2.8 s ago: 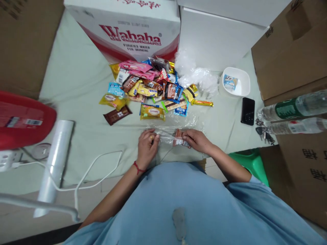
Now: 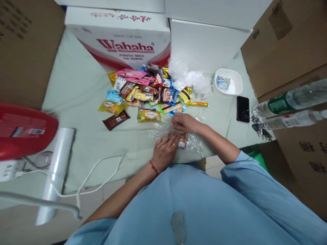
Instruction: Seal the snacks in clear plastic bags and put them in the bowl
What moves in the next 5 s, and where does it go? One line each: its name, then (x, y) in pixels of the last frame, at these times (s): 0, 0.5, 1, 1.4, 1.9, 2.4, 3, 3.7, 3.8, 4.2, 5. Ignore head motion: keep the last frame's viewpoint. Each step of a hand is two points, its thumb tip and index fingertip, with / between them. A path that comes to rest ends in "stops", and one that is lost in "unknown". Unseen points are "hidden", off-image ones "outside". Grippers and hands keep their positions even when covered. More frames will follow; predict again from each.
small brown snack packet: (180, 140) (176, 137) (178, 134) (178, 137) (177, 137) (174, 135) (175, 134) (167, 132) (170, 129) (170, 134) (225, 88)
clear plastic wrap: (180, 138) (181, 135) (183, 133) (183, 137) (175, 137) (171, 136) (181, 139) (167, 133) (171, 130) (170, 134) (225, 88)
left hand: (176, 144)/(180, 138) (175, 145)/(177, 141) (169, 145)/(174, 139) (173, 146)/(177, 140) (172, 147)/(177, 142) (162, 143)/(165, 144) (174, 147)/(180, 143) (154, 155)/(160, 152) (154, 151)/(159, 149) (174, 135)/(173, 132) (162, 144)/(162, 143)
right hand: (173, 127)/(173, 127) (178, 144)/(170, 140) (172, 146)/(166, 143) (184, 119)/(184, 108) (177, 153)/(178, 154) (174, 146)/(168, 146) (190, 144)/(190, 143) (165, 138)/(166, 130) (172, 134)/(170, 128) (179, 137)/(177, 131) (226, 87)/(229, 87)

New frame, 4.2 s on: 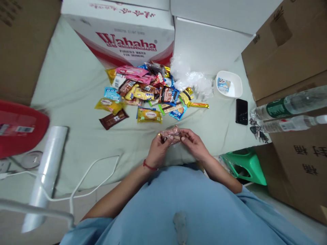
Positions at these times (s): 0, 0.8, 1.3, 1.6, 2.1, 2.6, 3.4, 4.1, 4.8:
small brown snack packet: (171, 135) (225, 91) (228, 90) stops
clear plastic wrap: (171, 135) (225, 91) (228, 90) stops
clear plastic wrap: hidden hidden (208, 94) (210, 96) (186, 127) (180, 132) (176, 125) (166, 140) (177, 138)
left hand: (175, 136)/(173, 133) (162, 146)/(161, 144) (154, 147)/(142, 156) (156, 149)/(147, 156) (179, 129)/(173, 121) (180, 131)/(174, 127) (160, 130)/(162, 130) (158, 134)/(162, 136) (163, 157)/(163, 147)
right hand: (180, 138)/(178, 132) (226, 89)/(228, 89) (211, 95)/(214, 97) (212, 99)/(214, 102) (191, 127)/(192, 133) (186, 127)/(185, 134) (183, 125)/(184, 123) (169, 139)/(169, 126) (187, 126)/(188, 121)

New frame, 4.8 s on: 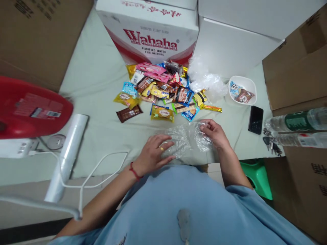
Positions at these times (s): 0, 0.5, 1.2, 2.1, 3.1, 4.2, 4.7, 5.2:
clear plastic wrap: (188, 139) (188, 135) (187, 137) (188, 143) (192, 149) (197, 137) (182, 138) (193, 136)
left hand: (172, 156)/(174, 146) (172, 145)/(173, 146) (179, 148)/(178, 150) (169, 153)/(176, 152) (170, 150)/(168, 140) (175, 133)/(173, 138) (150, 148)/(145, 145) (195, 150)/(197, 146)
right hand: (199, 128)/(200, 123) (213, 146)/(210, 152) (187, 147)/(188, 150) (204, 152)/(206, 153) (215, 152)/(217, 156) (181, 135)/(177, 124) (179, 155)/(173, 144) (177, 154)/(173, 150)

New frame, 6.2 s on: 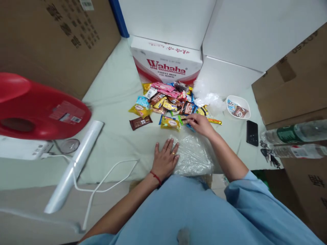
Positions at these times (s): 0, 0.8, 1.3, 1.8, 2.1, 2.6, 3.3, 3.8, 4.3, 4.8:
clear plastic wrap: (192, 153) (192, 153) (192, 153) (188, 152) (188, 143) (187, 142) (177, 139) (185, 144) (197, 146) (183, 140)
yellow snack packet: (170, 123) (214, 133) (185, 144) (188, 144) (188, 144) (188, 144) (184, 140) (186, 143) (191, 143) (183, 139)
left hand: (178, 155)/(180, 144) (176, 153)/(177, 141) (173, 152)/(172, 140) (164, 164)/(170, 159) (168, 141)/(167, 144) (164, 144)/(168, 139) (181, 151)/(185, 150) (170, 139)/(169, 138) (185, 155)/(192, 144) (183, 152)/(190, 148)
right hand: (187, 122)/(184, 121) (211, 141)/(210, 127) (187, 154)/(183, 141) (205, 171)/(200, 169) (208, 144)/(204, 147) (196, 130)/(196, 121) (190, 150)/(182, 146) (184, 151)/(185, 154) (204, 150)/(203, 142) (188, 137)/(187, 139)

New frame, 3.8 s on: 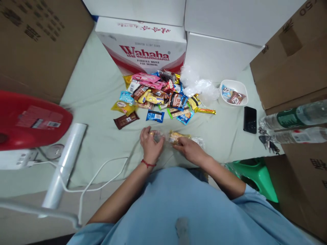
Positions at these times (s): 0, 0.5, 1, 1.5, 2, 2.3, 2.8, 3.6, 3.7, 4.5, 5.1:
clear plastic wrap: (175, 139) (188, 140) (173, 135) (173, 136) (237, 93) (228, 99) stops
yellow snack packet: (177, 137) (181, 138) (172, 134) (173, 135) (237, 93) (228, 99) stops
clear plastic wrap: hidden hidden hidden hidden hidden hidden (201, 101) (172, 135) (170, 133) (173, 132) (175, 130)
left hand: (159, 135)/(158, 134) (176, 150)/(183, 139) (174, 147)/(181, 143) (153, 152)/(160, 149) (150, 158)/(155, 157) (150, 158)/(155, 156) (147, 159)/(152, 158) (165, 132)/(166, 133) (164, 131)/(165, 133) (163, 138)/(163, 130) (163, 126)/(163, 129)
right hand: (174, 147)/(176, 149) (195, 144)/(195, 136) (178, 131)/(177, 133) (175, 138)/(172, 132) (243, 92)/(243, 90) (235, 100)/(234, 99) (203, 107)/(203, 104) (185, 133)/(183, 136) (186, 133)/(184, 134) (181, 135)/(184, 136) (187, 138)/(189, 140)

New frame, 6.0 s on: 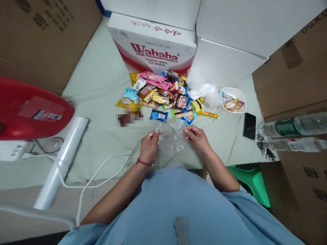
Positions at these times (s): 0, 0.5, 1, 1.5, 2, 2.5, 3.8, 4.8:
clear plastic wrap: (173, 137) (183, 138) (178, 138) (183, 140) (179, 142) (175, 146) (178, 146) (178, 146)
left hand: (159, 129)/(163, 134) (167, 138)/(167, 139) (163, 129)/(168, 134) (178, 138)/(173, 143) (171, 132)/(168, 138) (162, 139)/(154, 130) (163, 143)/(166, 132) (164, 142)/(165, 132)
right hand: (184, 130)/(184, 132) (203, 134)/(202, 134) (201, 132)/(195, 137) (210, 123)/(209, 116) (189, 133)/(188, 133) (191, 140)/(191, 140) (188, 105)/(187, 106) (164, 82)/(165, 78)

